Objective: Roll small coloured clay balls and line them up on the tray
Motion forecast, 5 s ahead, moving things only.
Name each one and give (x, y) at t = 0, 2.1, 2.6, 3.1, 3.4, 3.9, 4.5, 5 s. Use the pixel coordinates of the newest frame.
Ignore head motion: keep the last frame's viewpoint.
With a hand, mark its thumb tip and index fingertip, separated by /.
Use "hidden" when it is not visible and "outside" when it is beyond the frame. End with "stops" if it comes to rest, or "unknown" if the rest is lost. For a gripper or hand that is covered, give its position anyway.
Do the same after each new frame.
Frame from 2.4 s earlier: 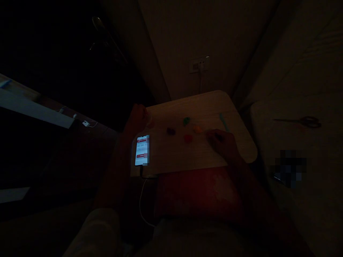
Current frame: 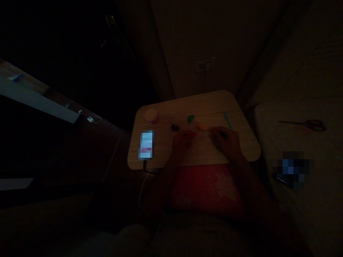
right hand: (213, 132)/(210, 132) (166, 147)/(161, 125) (190, 127)/(190, 114) (190, 133)/(187, 131) (189, 134)/(184, 133) (180, 139)/(182, 131) (182, 141)/(182, 133) (188, 142)/(186, 135)

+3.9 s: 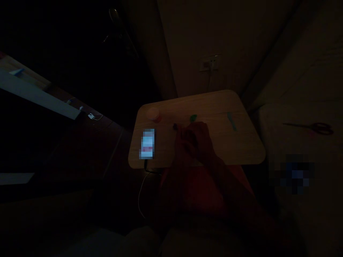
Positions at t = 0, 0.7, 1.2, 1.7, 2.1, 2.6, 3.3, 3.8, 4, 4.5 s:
right hand: (183, 139)/(185, 131) (184, 141)/(185, 133) (190, 142)/(189, 134) (189, 141)/(186, 133) (187, 141)/(186, 138) (186, 143)/(185, 139) (189, 144)/(186, 146) (189, 145)/(187, 145) (188, 142)/(187, 143) (190, 141)/(189, 142)

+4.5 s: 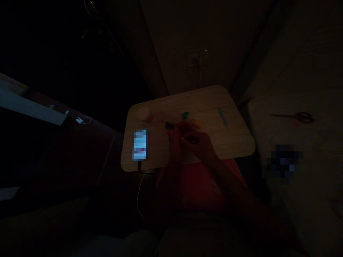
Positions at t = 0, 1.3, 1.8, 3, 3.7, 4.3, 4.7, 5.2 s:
pink-red clay lump: hidden (191, 134) (192, 133) hidden (196, 135) (196, 139) (193, 138) (193, 136)
left hand: (164, 126)/(186, 124) (194, 134)/(198, 127) (194, 137)/(198, 127) (193, 139)/(197, 130) (196, 139)/(202, 129) (197, 141)/(202, 135) (193, 138)/(198, 134) (193, 140)/(198, 130)
right hand: (182, 140)/(181, 140) (193, 131)/(190, 133) (190, 135)/(189, 135) (189, 136)/(190, 138) (197, 134)/(194, 137) (196, 140)/(193, 140) (200, 134)/(192, 136) (191, 137)/(187, 137)

